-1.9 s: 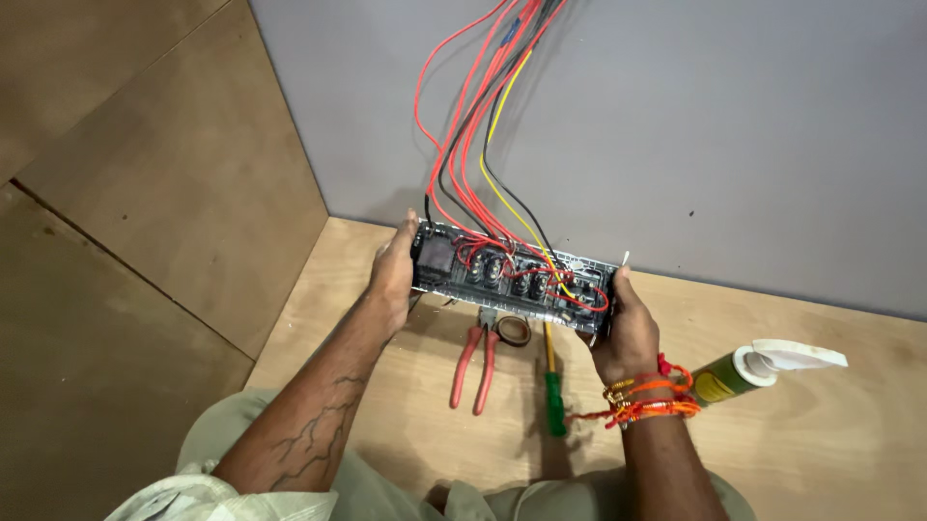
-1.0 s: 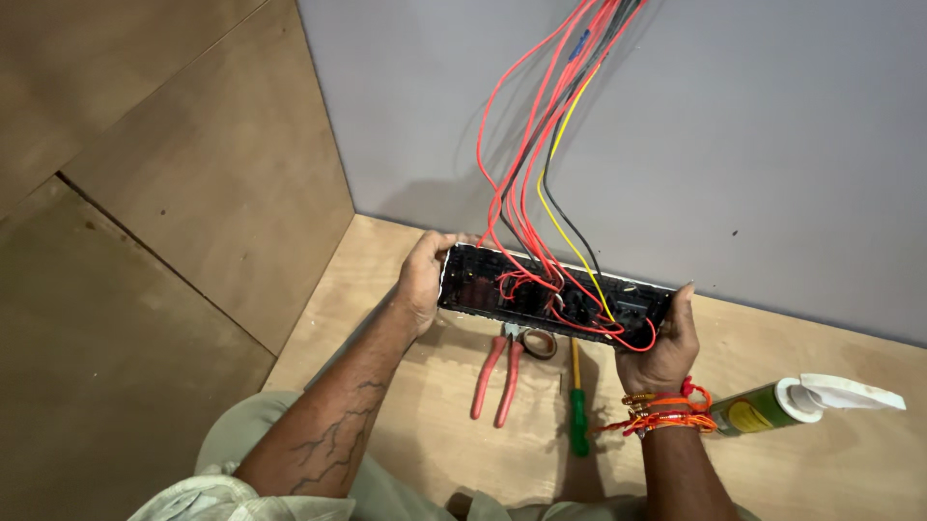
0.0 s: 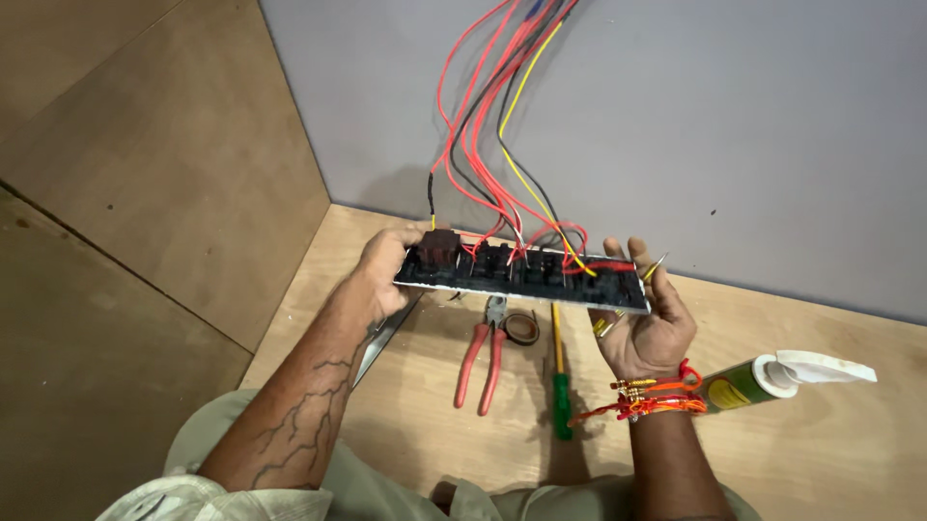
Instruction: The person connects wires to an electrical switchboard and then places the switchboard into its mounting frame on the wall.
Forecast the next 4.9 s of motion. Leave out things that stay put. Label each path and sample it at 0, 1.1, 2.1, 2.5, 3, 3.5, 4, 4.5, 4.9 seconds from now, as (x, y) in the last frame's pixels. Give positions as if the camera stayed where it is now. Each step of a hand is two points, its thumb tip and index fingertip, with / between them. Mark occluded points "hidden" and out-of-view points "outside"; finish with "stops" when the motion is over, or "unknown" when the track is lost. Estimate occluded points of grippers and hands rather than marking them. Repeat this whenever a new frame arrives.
black wired switchboard: (521, 274) (525, 245) (535, 244) (558, 253) (562, 256) (576, 259) stops
small yellow tester screwdriver: (649, 274) (651, 289) (577, 283) (524, 284) (547, 288) (566, 290) (585, 285) (588, 287) (565, 288)
left hand: (420, 235)/(445, 229) (423, 200)/(432, 240) (468, 234)/(452, 233) (495, 254)/(477, 248) (490, 257)/(473, 252) (489, 251)/(477, 248) (490, 252)/(478, 250) (486, 253)/(476, 252) (489, 249)/(479, 243)
right hand: (666, 268)/(635, 241) (633, 260)/(619, 285) (585, 282)/(581, 246) (516, 284)/(514, 258) (535, 269)/(535, 252) (554, 271)/(554, 258) (572, 270)/(575, 255) (582, 268)/(585, 255) (555, 269)/(557, 257)

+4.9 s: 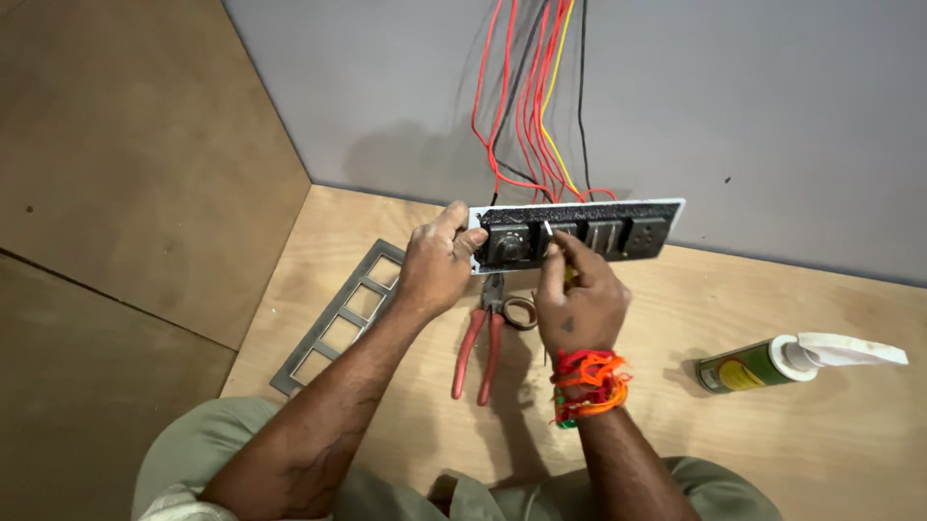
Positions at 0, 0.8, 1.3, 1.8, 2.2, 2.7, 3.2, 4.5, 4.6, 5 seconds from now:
black wired switchboard: (574, 234) (506, 233) (467, 225) (473, 227) (484, 229) (482, 229) (493, 235) (510, 243) (509, 248) (500, 258)
small yellow tester screwdriver: (565, 266) (593, 240) (540, 262) (559, 257) (559, 245) (507, 271) (520, 270) (530, 249) (533, 250) (546, 254)
left hand: (481, 227)/(469, 221) (435, 200)/(427, 202) (417, 186)/(393, 180) (448, 196)/(435, 191) (462, 204)/(461, 210) (441, 188)/(450, 214) (445, 192)/(457, 221) (455, 209)/(480, 234) (457, 216)/(475, 235) (464, 221)/(473, 247)
right hand: (553, 246)/(554, 232) (570, 235)/(583, 227) (518, 266)/(528, 268) (536, 254)/(543, 254) (535, 250)/(565, 217) (492, 274)/(504, 257) (506, 265)/(515, 256) (533, 280)/(534, 271) (547, 255)/(549, 258) (547, 270)/(554, 267)

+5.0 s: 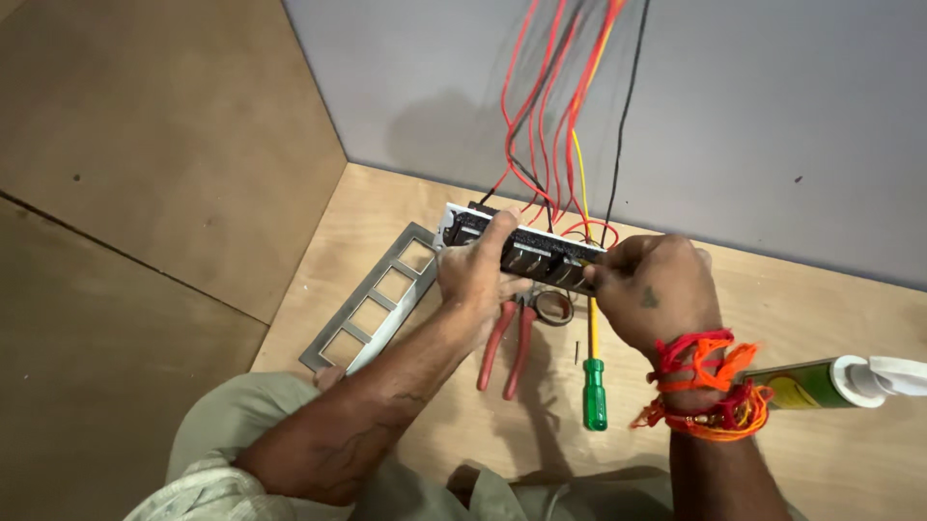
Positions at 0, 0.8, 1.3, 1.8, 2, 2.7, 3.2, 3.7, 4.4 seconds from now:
black wired switchboard: (545, 255) (534, 231) (541, 241) (558, 249) (557, 247) (528, 216) (503, 219) (509, 215) (460, 215)
small yellow tester screwdriver: (597, 255) (629, 266) (614, 261) (615, 252) (613, 252) (690, 273) (641, 294) (694, 282) hidden
left hand: (511, 214)/(514, 241) (480, 175)/(486, 207) (515, 189)/(511, 222) (534, 204)/(530, 230) (520, 203)/(520, 223) (478, 180)/(493, 199) (509, 227)/(526, 190) (539, 280)/(544, 219) (522, 210)/(521, 219)
right hand: (595, 272)/(602, 269) (605, 258)/(624, 248) (572, 267)/(607, 236) (585, 264)/(618, 251) (586, 263)/(612, 240) (622, 250)/(655, 250) (613, 267)/(626, 280) (649, 263)/(665, 283) (626, 281)/(632, 238)

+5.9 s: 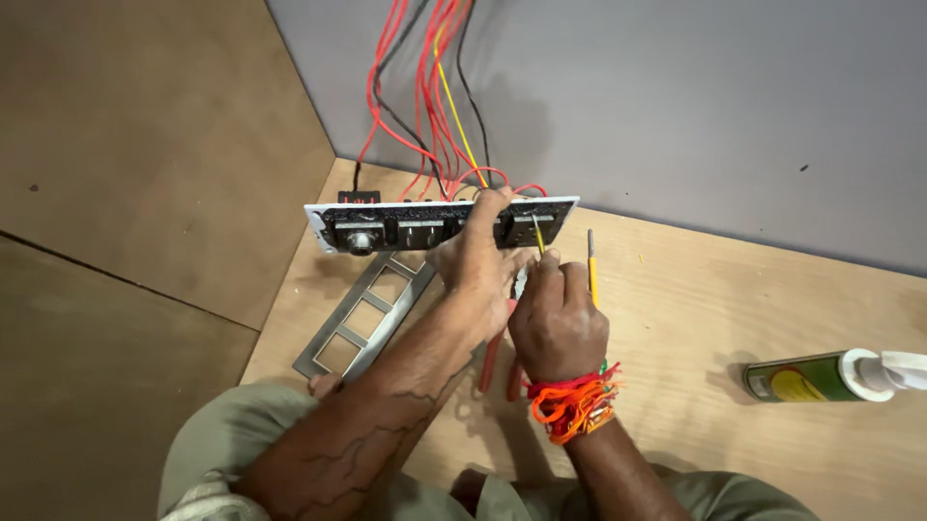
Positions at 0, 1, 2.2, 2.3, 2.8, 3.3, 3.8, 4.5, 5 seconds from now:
black wired switchboard: (440, 224) (468, 213) (476, 214) (478, 212) (471, 211) (467, 205) (465, 208) (478, 219) (480, 220)
small yellow tester screwdriver: (542, 243) (610, 265) (624, 278) (620, 275) (632, 277) (655, 282) (647, 279) (617, 280) (622, 282)
left hand: (502, 190)/(508, 203) (521, 207)/(522, 217) (536, 225)/(535, 228) (536, 225)/(537, 230) (530, 221)/(529, 224) (529, 212)/(530, 211) (533, 218)/(532, 217) (551, 233)/(541, 227) (552, 233)/(540, 230)
right hand: (531, 268)/(546, 256) (593, 273)/(607, 252) (603, 278)/(618, 267) (602, 277)/(613, 265) (612, 275)/(626, 267) (639, 278)/(652, 270) (630, 274)/(647, 267) (600, 279)/(611, 268) (602, 279)/(614, 269)

